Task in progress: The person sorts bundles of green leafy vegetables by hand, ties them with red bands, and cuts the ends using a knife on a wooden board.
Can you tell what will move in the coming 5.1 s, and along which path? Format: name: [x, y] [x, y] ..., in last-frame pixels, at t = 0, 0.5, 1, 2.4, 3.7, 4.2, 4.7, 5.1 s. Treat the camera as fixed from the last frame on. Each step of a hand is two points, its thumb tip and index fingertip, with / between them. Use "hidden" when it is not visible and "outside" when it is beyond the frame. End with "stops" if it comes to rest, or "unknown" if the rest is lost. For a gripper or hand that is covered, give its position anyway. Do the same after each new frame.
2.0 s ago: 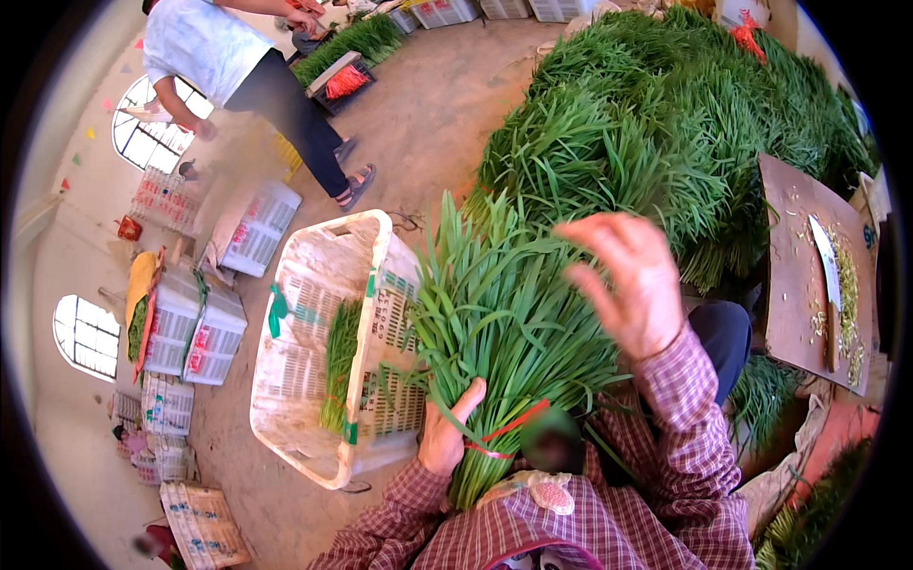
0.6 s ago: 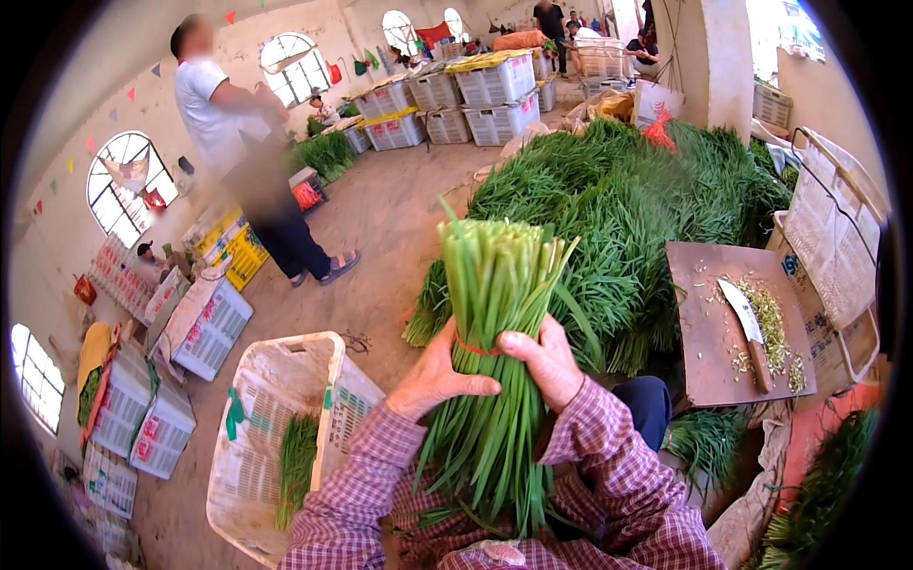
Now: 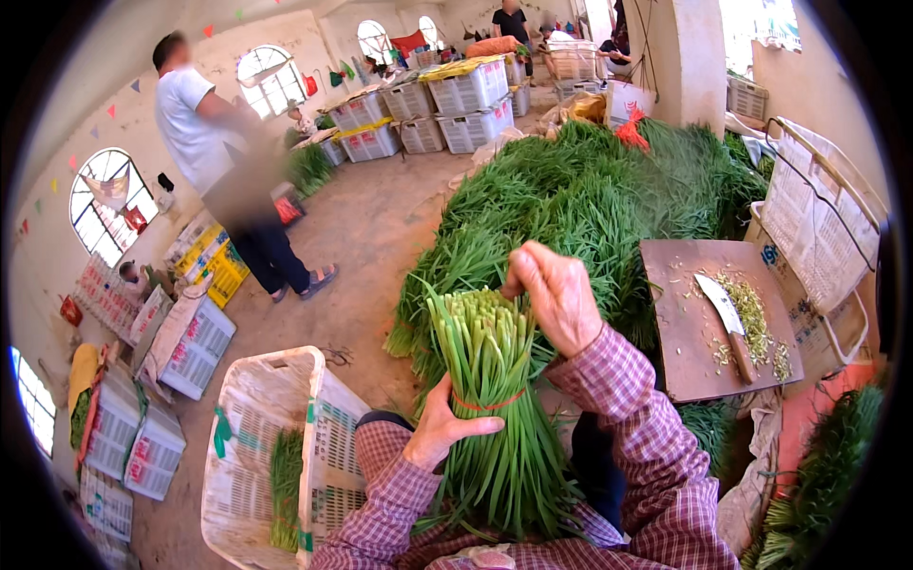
red-tied bundle of green chives: [496, 425] [497, 428] [486, 426] [391, 317] [509, 301] [456, 318] [357, 304] [346, 301]
left hand: [500, 424]/[485, 365] [511, 420]/[484, 367] [491, 419]/[469, 372] [317, 278]/[319, 269] [357, 304]/[395, 257] [394, 273]/[403, 260] [284, 263]/[282, 247] [275, 267]/[274, 253]
right hand: [516, 253]/[514, 275] [465, 319]/[479, 303] [563, 212]/[564, 206] [566, 336]/[565, 320] [517, 333]/[504, 314] [497, 407]/[497, 393] [551, 338]/[548, 334] [384, 341]/[405, 331]

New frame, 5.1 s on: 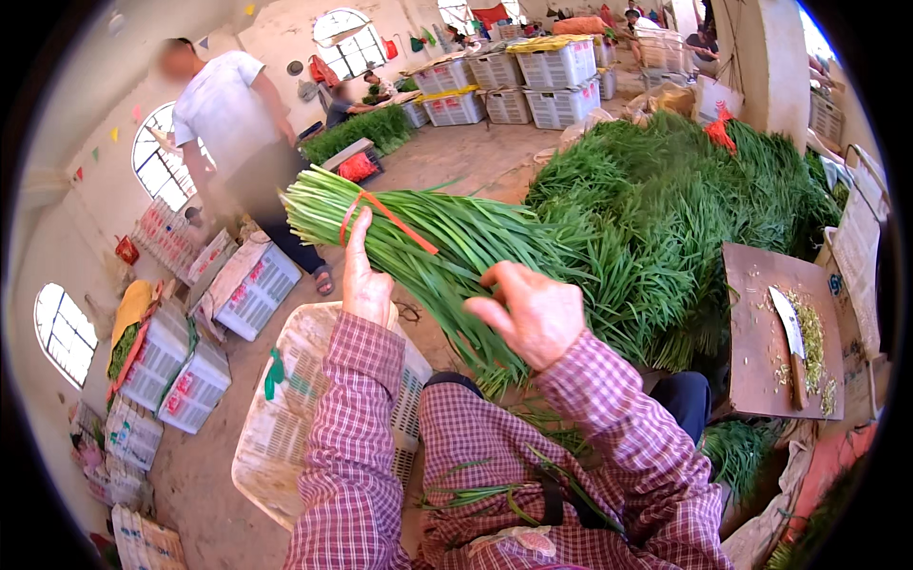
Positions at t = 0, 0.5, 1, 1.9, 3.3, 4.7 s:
red-tied bundle of green chives: [435, 256] [403, 248] [245, 301] [290, 311] [306, 310] [237, 361]
left hand: [366, 213]/[363, 201] [301, 220]/[303, 206] [169, 285]/[175, 275] [206, 294]/[211, 277] [228, 294]/[232, 283] [200, 327]/[200, 318]
right hand: [478, 300]/[500, 293] [547, 348]/[566, 350] [507, 337]/[519, 334] [380, 356]/[389, 344] [399, 311]/[401, 316] [482, 359]/[473, 346]

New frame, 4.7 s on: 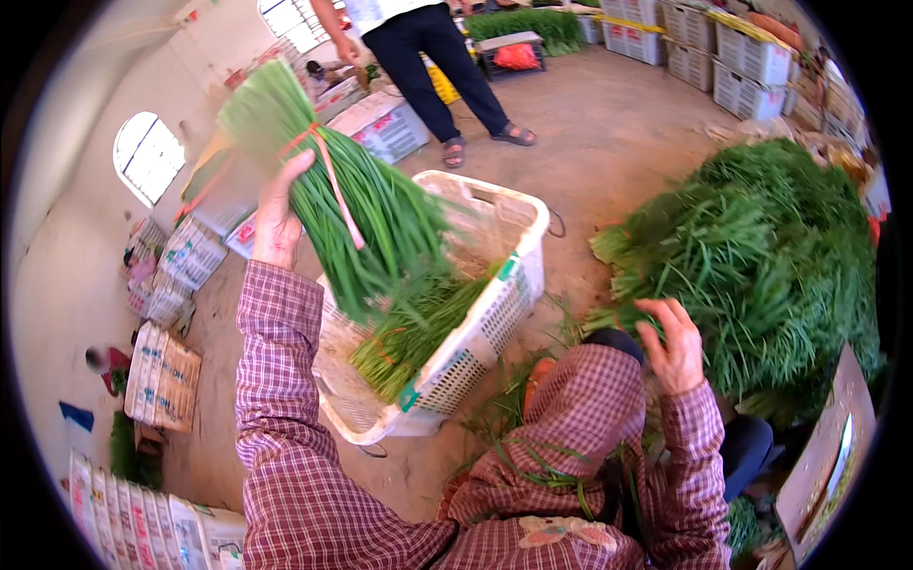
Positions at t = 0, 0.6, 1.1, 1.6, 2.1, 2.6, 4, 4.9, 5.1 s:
red-tied bundle of green chives: [347, 207] [352, 269] [438, 299] [462, 313] [466, 301] [438, 305] [452, 285] stops
red-tied bundle of green chives: hidden [641, 215] [641, 215] [641, 215] [641, 215] [641, 215] [641, 215] [677, 225] [672, 213]
left hand: [311, 153]/[313, 142] [359, 269]/[358, 227] [447, 280]/[448, 257] [474, 292]/[464, 281] [488, 270]/[485, 258] [503, 277]/[500, 277] [494, 338]/[475, 295] [520, 336]/[491, 301] [519, 334]/[490, 298]
right hand: [646, 327]/[644, 307] [644, 330]/[640, 322] [622, 350]/[621, 345] [622, 359]/[621, 354] [616, 363]/[616, 358] [604, 374]/[607, 368] [599, 295]/[601, 284] [667, 246]/[656, 223] [663, 227]/[651, 204]

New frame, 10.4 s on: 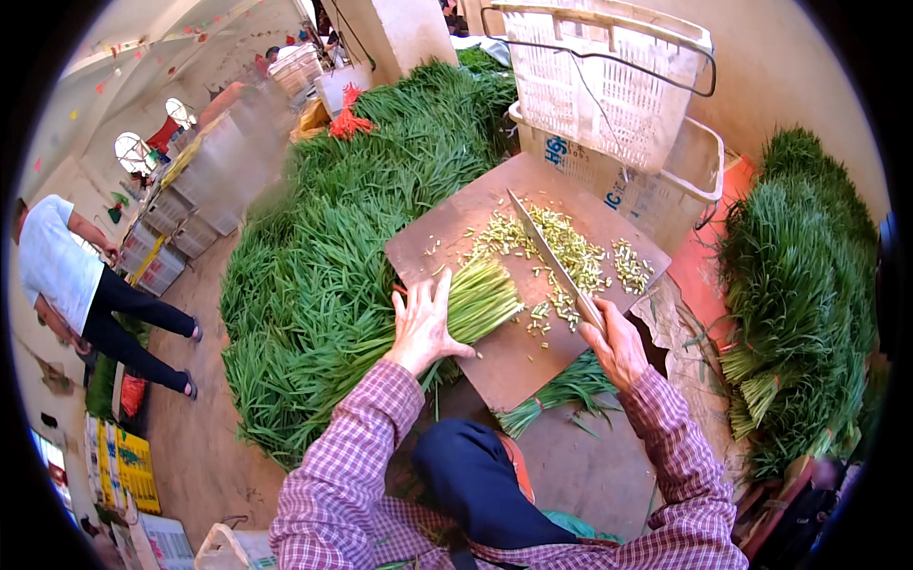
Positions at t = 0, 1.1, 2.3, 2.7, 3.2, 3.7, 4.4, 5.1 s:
red-tied bundle of green chives: [407, 335] [397, 356] [404, 354] [399, 352] [422, 332] [242, 405] [209, 558] outside
wooden-handled knife: [556, 264] [528, 300] [527, 300] [515, 302] [534, 273] [524, 287] stops
left hand: [468, 357]/[445, 267] [499, 335]/[471, 287] [499, 329]/[479, 288] [494, 328]/[474, 295] [481, 313]/[462, 280] [284, 418]/[239, 352] outside/[219, 557] outside
right hand: [583, 324]/[591, 301] [566, 369]/[572, 339] [566, 354]/[577, 336] [548, 352]/[556, 334] [563, 306]/[555, 291] [338, 401]/[329, 456] outside/[247, 552] outside/[246, 553]

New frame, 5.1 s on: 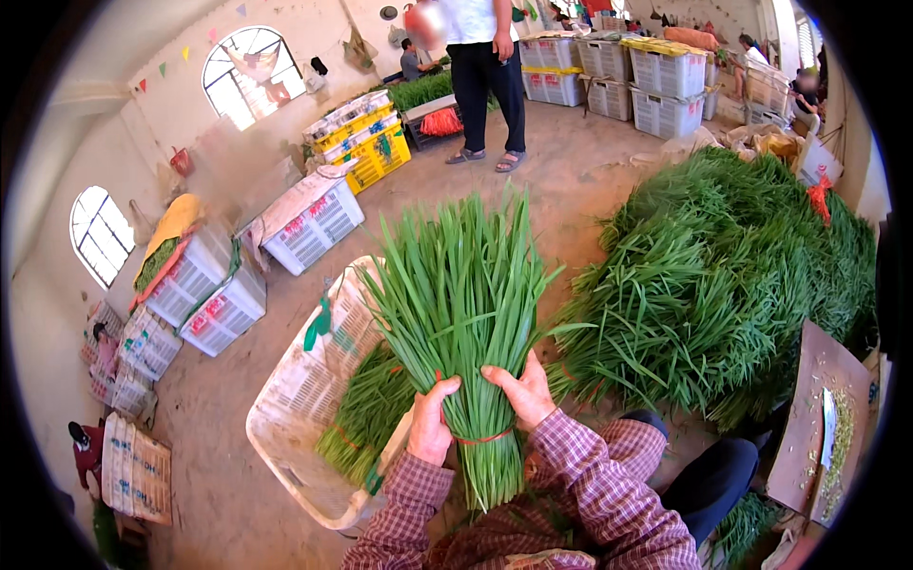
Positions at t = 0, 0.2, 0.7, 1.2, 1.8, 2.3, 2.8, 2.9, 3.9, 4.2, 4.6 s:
red-tied bundle of green chives: [468, 349] [471, 357] [483, 360] [520, 354] [487, 385] [466, 367] [460, 371] [451, 370] [459, 372] [449, 365] [449, 365]
left hand: [454, 380]/[451, 357] [447, 381]/[446, 361] [458, 379]/[458, 361] [500, 347]/[493, 336] [461, 397]/[492, 388] [449, 394]/[479, 374] [444, 391]/[475, 375] [435, 390]/[473, 376] [451, 389]/[468, 377] [469, 393]/[465, 374] [479, 396]/[471, 376]
right hand: [487, 369]/[500, 338] [496, 366]/[508, 341] [518, 363]/[521, 347] [516, 395]/[523, 381] [516, 421]/[493, 424] [518, 397]/[526, 390] [506, 404]/[508, 403] [511, 435]/[511, 437] [533, 455]/[530, 459] [496, 386]/[498, 375] [489, 381]/[491, 371]

